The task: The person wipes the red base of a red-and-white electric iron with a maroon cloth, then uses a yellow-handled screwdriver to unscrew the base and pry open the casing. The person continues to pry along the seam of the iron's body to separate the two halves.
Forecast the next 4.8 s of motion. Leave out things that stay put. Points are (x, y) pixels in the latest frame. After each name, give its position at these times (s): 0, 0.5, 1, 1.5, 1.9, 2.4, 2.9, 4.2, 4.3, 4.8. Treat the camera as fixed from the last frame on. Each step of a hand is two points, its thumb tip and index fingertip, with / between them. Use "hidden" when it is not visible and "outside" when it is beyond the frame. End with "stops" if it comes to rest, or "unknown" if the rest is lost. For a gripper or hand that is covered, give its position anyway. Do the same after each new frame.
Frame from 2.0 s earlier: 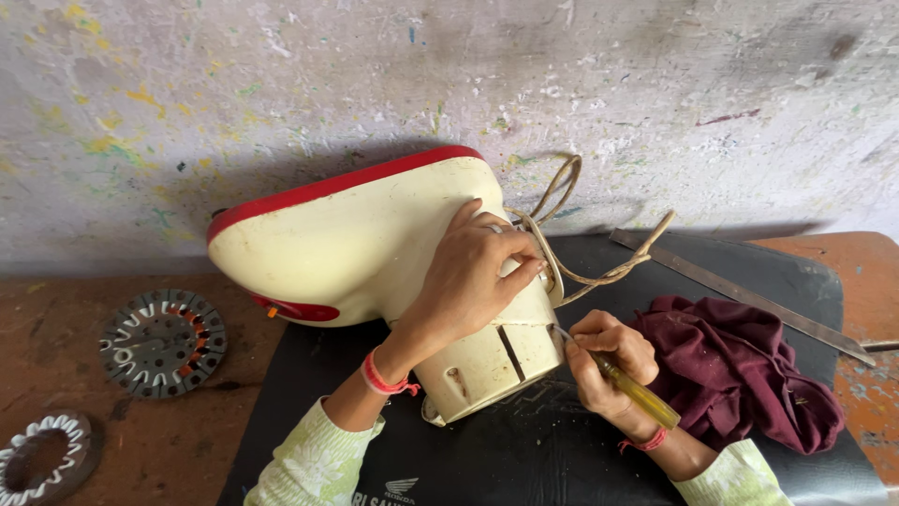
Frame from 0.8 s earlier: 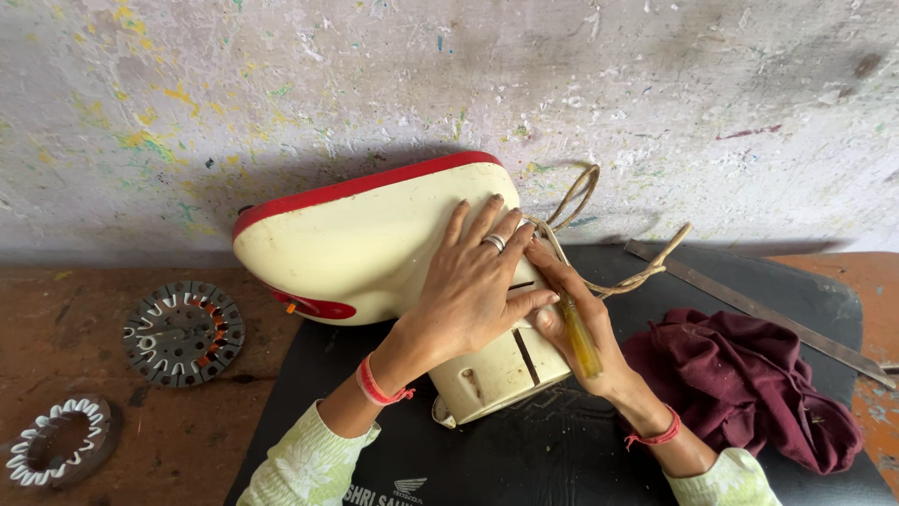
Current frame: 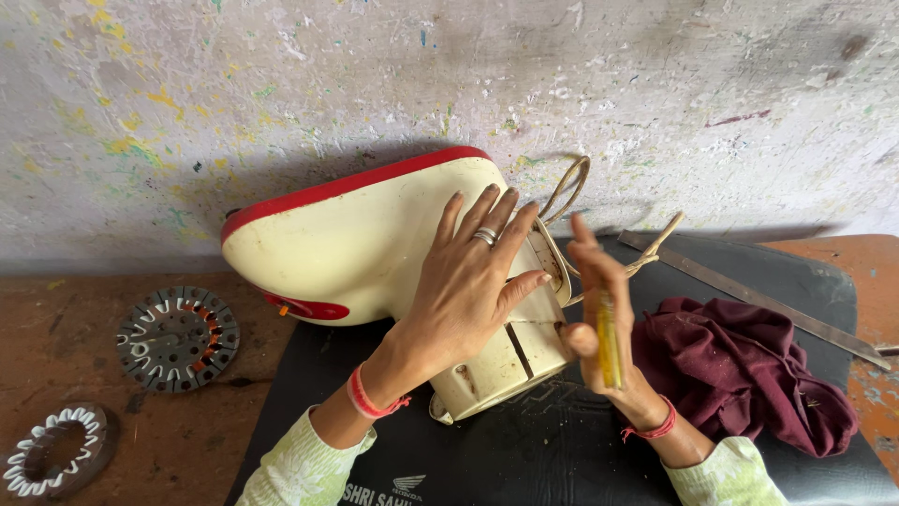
yellow-handled screwdriver: (607, 326) (626, 319) (601, 333) (611, 326) (665, 321) (641, 301) (643, 311) (644, 312) (644, 313) (638, 306)
left hand: (550, 275)/(526, 201) (549, 278)/(520, 200) (554, 279)/(523, 204) (558, 285)/(533, 212) (562, 296)/(545, 224) (549, 294)/(541, 254) (549, 295)/(540, 260) stops
right hand: (573, 335)/(576, 245) (584, 315)/(578, 245) (557, 334)/(561, 260) (570, 323)/(560, 260) (628, 292)/(586, 263) (586, 318)/(589, 315) (581, 329)/(582, 322) (583, 328)/(585, 329) (584, 328)/(582, 329) (579, 325)/(588, 334)

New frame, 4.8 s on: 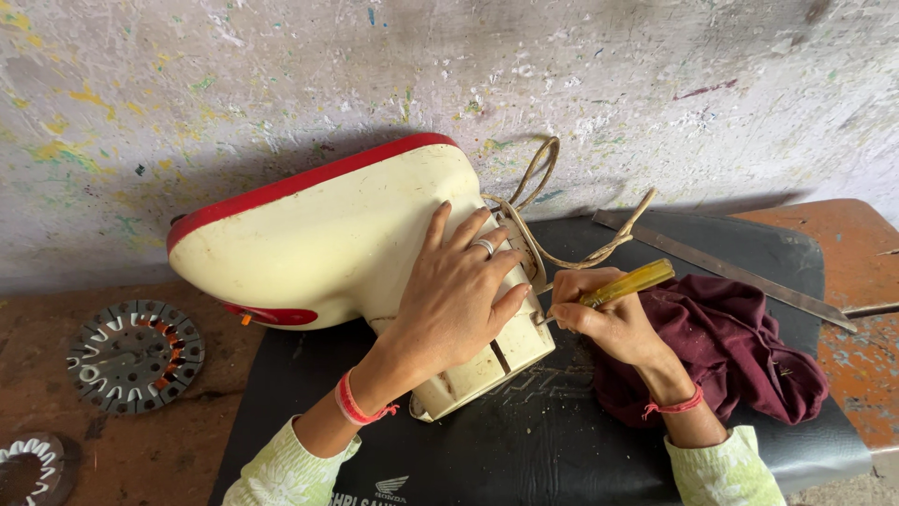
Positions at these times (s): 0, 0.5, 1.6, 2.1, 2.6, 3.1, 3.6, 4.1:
yellow-handled screwdriver: (614, 290) (608, 286) (612, 353) (619, 325) (622, 335) (618, 340) (619, 332) (618, 341)

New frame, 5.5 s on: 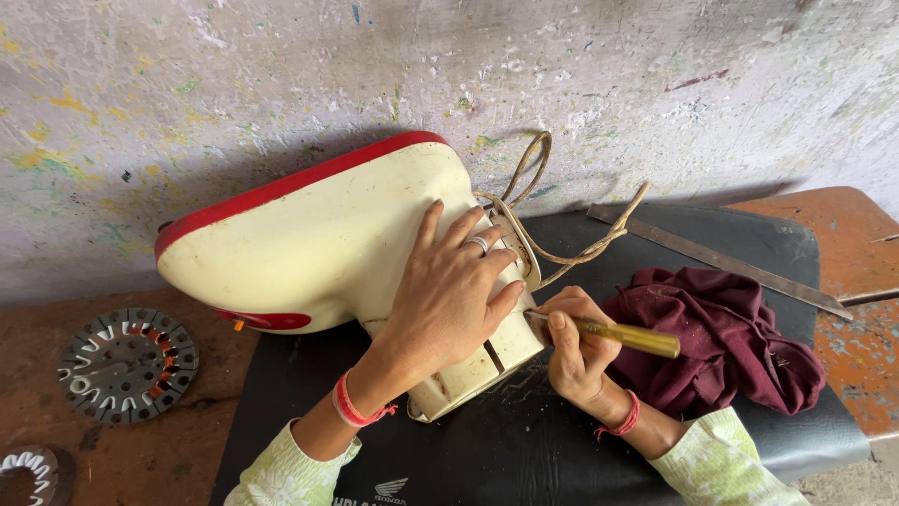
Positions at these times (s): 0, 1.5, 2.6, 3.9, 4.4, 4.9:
yellow-handled screwdriver: (612, 332) (593, 341) (601, 340) (591, 324) (590, 270) (609, 261)
left hand: (519, 285)/(509, 259) (503, 272)/(506, 257) (500, 273)/(509, 255) (490, 268)/(507, 254) (493, 272)/(513, 262) (521, 322)/(513, 275)
right hand: (560, 308)/(547, 313) (527, 319)/(525, 311) (528, 313)/(530, 311) (516, 312)/(517, 303) (520, 296)/(521, 302) (555, 280)/(547, 288)

